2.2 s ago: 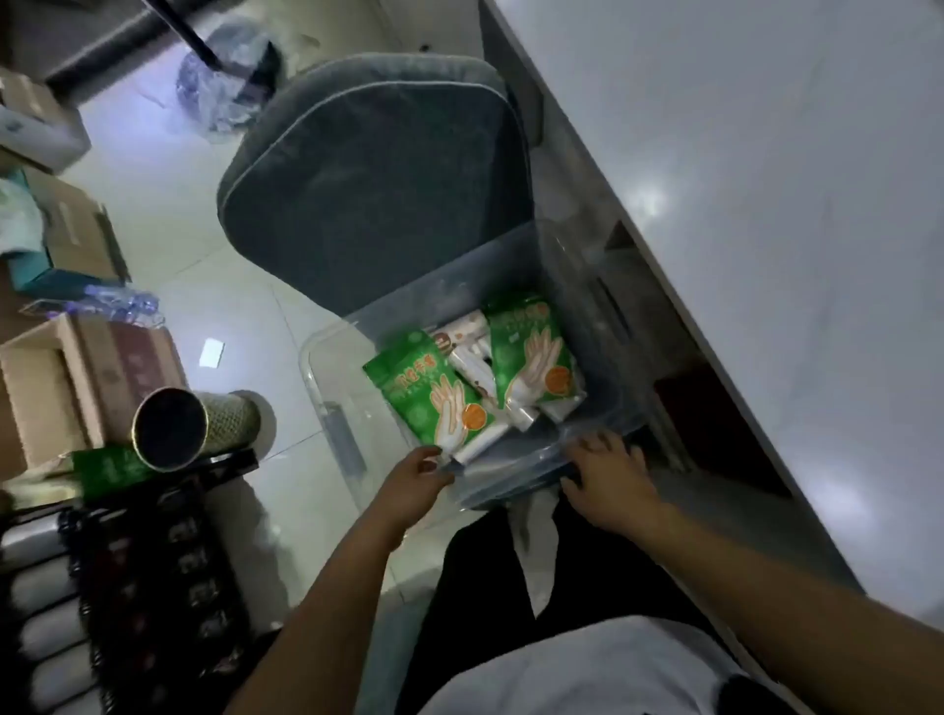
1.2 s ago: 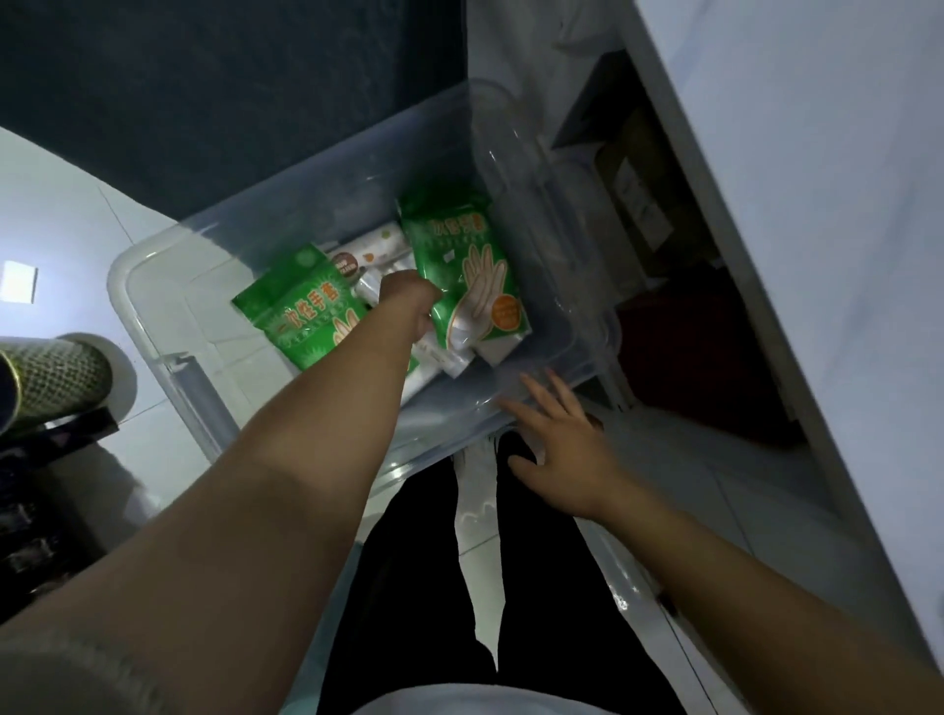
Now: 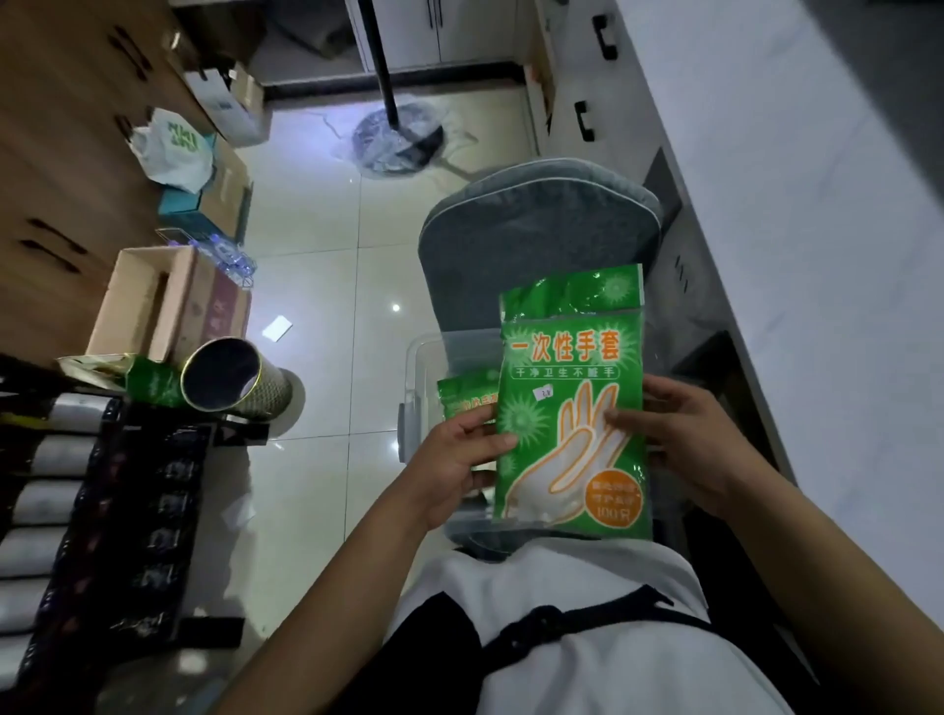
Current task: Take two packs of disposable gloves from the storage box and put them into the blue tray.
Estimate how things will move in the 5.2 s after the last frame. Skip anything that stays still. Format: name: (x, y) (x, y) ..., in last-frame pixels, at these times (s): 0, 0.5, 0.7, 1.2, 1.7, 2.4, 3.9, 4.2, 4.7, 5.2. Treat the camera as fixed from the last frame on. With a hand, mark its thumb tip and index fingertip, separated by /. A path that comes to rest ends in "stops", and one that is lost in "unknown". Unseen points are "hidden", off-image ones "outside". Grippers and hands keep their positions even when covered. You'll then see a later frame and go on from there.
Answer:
green pack of disposable gloves: (572, 405) (619, 452) (612, 483) (624, 515) (633, 553) outside outside outside hidden hidden
green pack of disposable gloves: (469, 394) (469, 394) (480, 418) (482, 415) (483, 412) (494, 386) outside hidden hidden hidden
left hand: (518, 443)/(523, 415) (480, 455)/(477, 448) (478, 462)/(460, 456) unknown
right hand: (606, 421)/(596, 395) (642, 472)/(642, 445) (636, 504)/(640, 479) (645, 558)/(641, 526) (654, 593)/(653, 562) outside outside outside unknown

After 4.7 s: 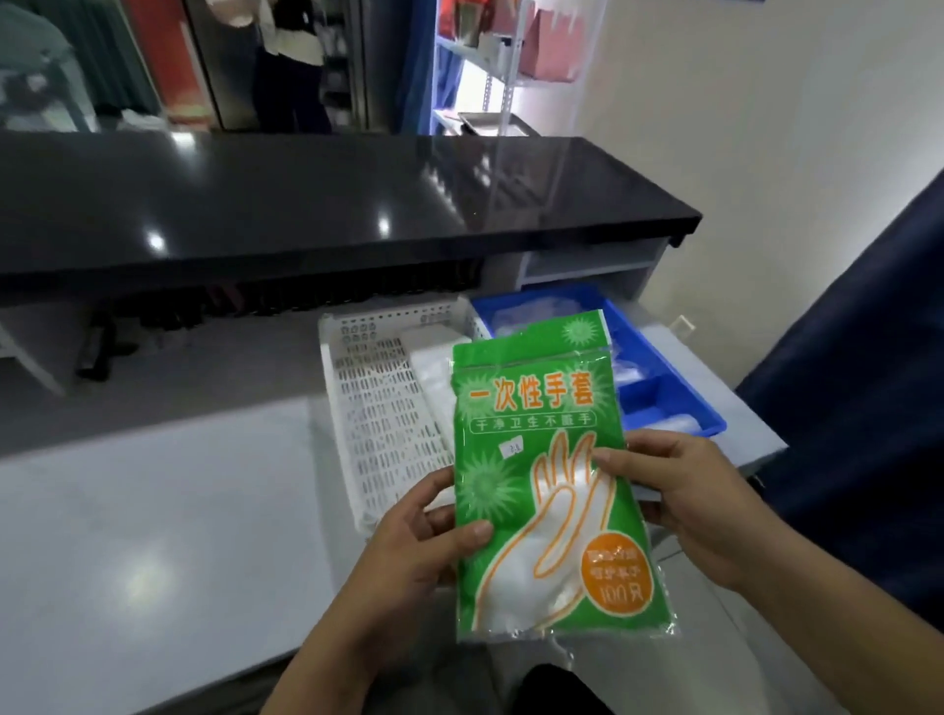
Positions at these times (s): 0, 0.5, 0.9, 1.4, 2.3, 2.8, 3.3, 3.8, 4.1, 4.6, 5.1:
green pack of disposable gloves: (549, 479) (720, 346) (747, 292) (791, 271) (754, 290) (748, 276) (633, 246) (560, 300) (577, 289) (572, 281) (565, 282)
crumpled clear plastic: (580, 342) (580, 342) (580, 342) (594, 331) (561, 321) (563, 320) (568, 332) hidden hidden hidden hidden
left hand: (493, 537)/(484, 476) (621, 426)/(603, 382) (629, 354)/(618, 333) (579, 343)/(571, 320) (546, 333)/(539, 349) (538, 337)/(537, 308) (561, 332)/(536, 341) (582, 351)/(550, 346) (563, 325)/(559, 320) (546, 318)/(528, 285) (543, 321)/(519, 292)
right hand: (594, 464)/(578, 460) (691, 389)/(664, 371) (725, 323)/(716, 304) (767, 311)/(782, 283) (761, 338)/(766, 311) (752, 326)/(757, 292) (660, 270)/(647, 255) (567, 300)/(551, 297) (569, 287)/(544, 289) (574, 310)/(571, 288) (575, 306)/(563, 280)

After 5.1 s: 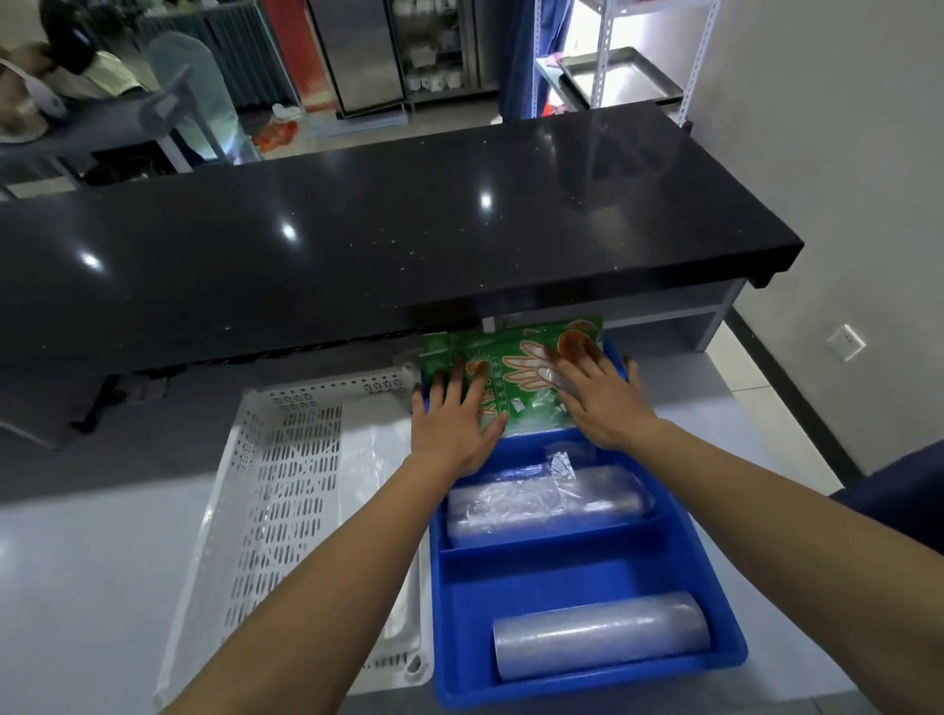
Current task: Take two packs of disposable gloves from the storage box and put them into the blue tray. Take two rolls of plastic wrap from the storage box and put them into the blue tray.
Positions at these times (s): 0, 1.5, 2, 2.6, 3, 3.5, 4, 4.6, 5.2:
green pack of disposable gloves: (516, 372) (522, 396) stops
left hand: (504, 409)/(483, 362) outside outside outside outside outside outside outside outside
right hand: (559, 386)/(551, 344) outside outside outside outside outside outside outside outside

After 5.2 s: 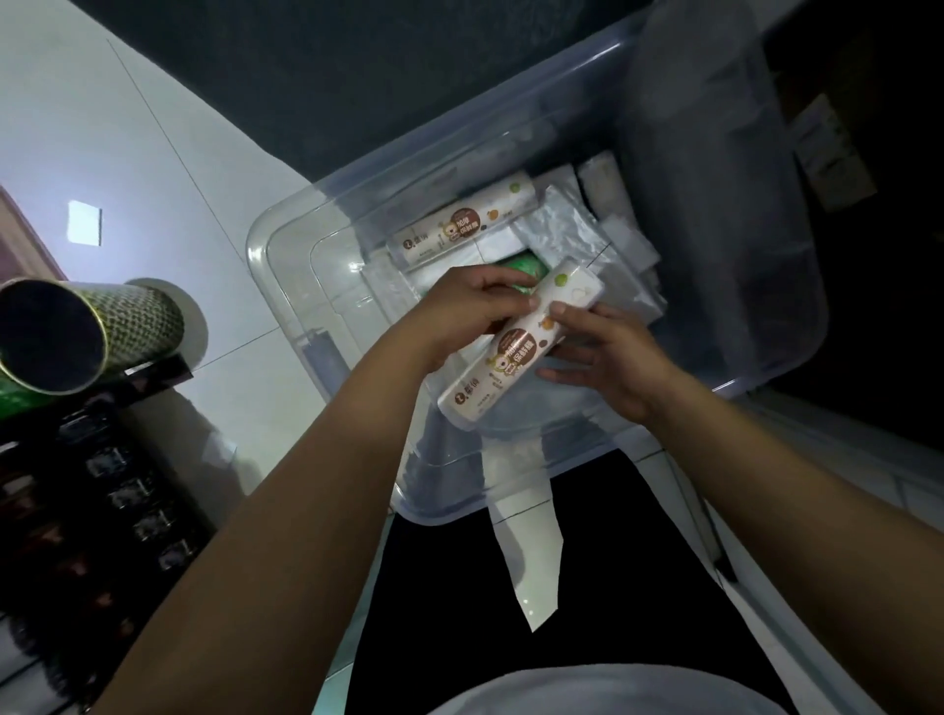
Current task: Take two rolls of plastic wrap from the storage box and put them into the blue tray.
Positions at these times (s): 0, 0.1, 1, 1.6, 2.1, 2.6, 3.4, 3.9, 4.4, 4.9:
plastic wrap roll with printed label: (519, 345) (531, 330) (541, 312) (599, 310) (675, 329) (804, 684) outside outside outside outside
plastic wrap roll with printed label: (462, 223) (462, 223) (462, 223) (472, 231) (486, 305) (588, 536) outside outside outside outside
left hand: (539, 305)/(535, 283) (519, 348)/(514, 303) (510, 321)/(503, 287) (437, 275)/(429, 235) (502, 423)/(473, 375) (549, 670)/(564, 619) outside outside outside outside
right hand: (548, 311)/(541, 309) (565, 303)/(554, 311) (583, 332)/(573, 287) (651, 340)/(640, 292) (725, 413)/(735, 334) outside outside outside outside outside

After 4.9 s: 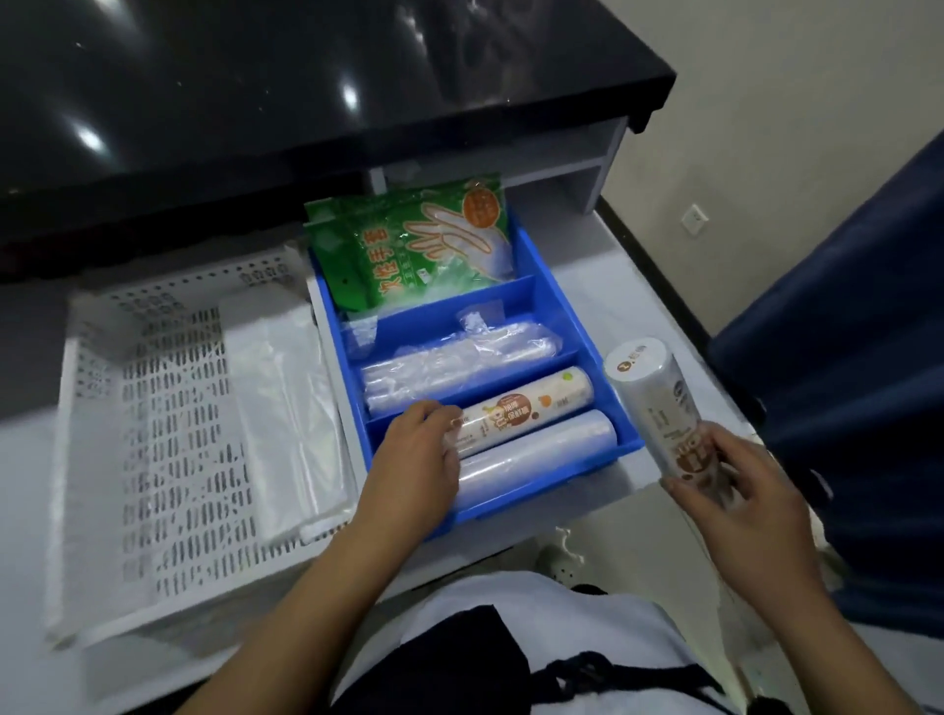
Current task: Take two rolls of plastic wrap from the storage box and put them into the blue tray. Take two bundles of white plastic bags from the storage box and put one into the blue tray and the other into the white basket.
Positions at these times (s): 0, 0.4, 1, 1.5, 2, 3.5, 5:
plastic wrap roll with printed label: (671, 427) (536, 427) (517, 425) (521, 421) (528, 423) hidden hidden
plastic wrap roll with printed label: (512, 411) (498, 395) (498, 395) (498, 395) (498, 395) hidden hidden
left hand: (453, 436)/(463, 406) (417, 417)/(432, 386) (442, 466)/(432, 423) (454, 466)/(434, 423) (455, 397)/(457, 413) outside outside
right hand: (663, 483)/(686, 424) (599, 445)/(577, 389) (579, 422)/(558, 381) (583, 426)/(569, 382) (623, 436)/(620, 376) outside outside

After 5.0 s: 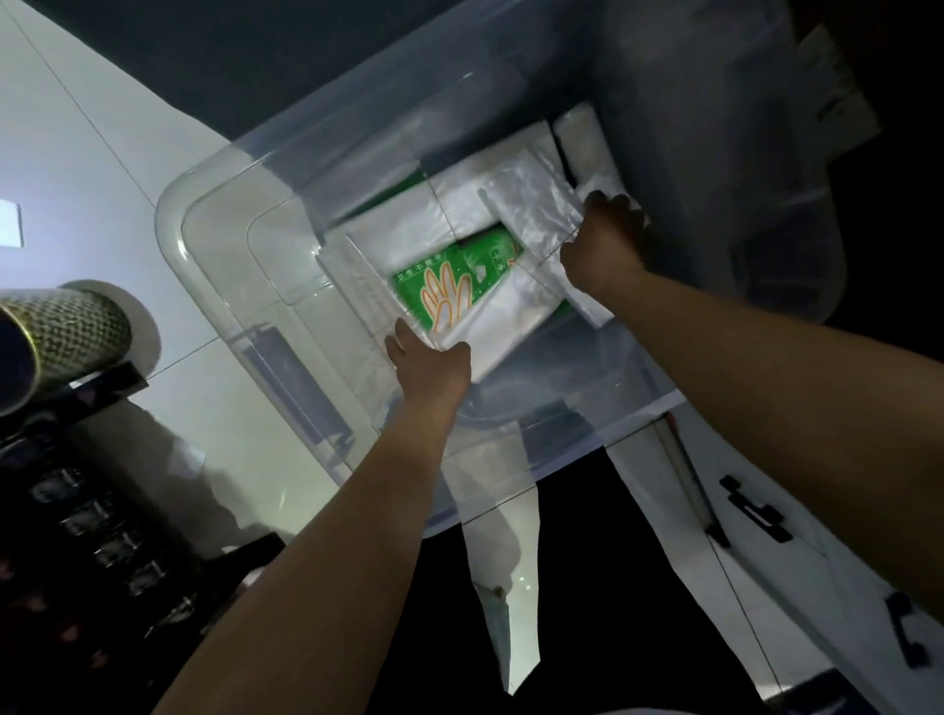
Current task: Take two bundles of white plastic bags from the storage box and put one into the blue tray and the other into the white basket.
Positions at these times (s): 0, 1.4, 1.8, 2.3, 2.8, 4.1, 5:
bundle of white plastic bags: (549, 229) (703, 248) (870, 352) hidden hidden hidden outside
bundle of white plastic bags: (372, 299) (360, 277) (507, 337) hidden hidden hidden outside
left hand: (458, 347)/(399, 322) (403, 323)/(373, 311) (489, 335)/(460, 310) outside/(768, 687) unknown
right hand: (575, 250)/(596, 215) (658, 278)/(667, 260) (747, 344)/(743, 328) outside/(872, 705) unknown

